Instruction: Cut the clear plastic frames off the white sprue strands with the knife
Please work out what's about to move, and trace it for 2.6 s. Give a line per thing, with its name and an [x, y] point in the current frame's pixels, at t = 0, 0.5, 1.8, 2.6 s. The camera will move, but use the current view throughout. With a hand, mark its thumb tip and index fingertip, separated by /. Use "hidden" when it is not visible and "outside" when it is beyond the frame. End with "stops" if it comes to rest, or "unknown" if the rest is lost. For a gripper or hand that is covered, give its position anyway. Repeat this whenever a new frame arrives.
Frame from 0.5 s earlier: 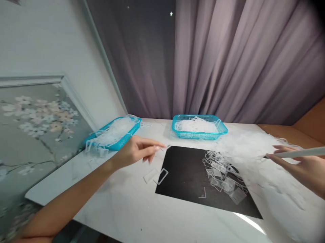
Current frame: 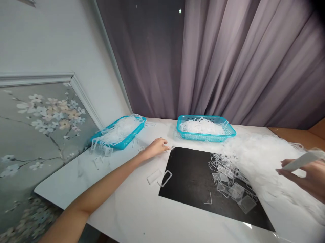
white-handled knife: hidden [308, 164] [242, 165] [235, 170]
clear rectangular plastic piece: [169, 146] [191, 162] [210, 175] [211, 174]
left hand: [170, 145]/[169, 143] [190, 158]/[190, 158] [208, 182]/[210, 182] [208, 184]/[207, 176]

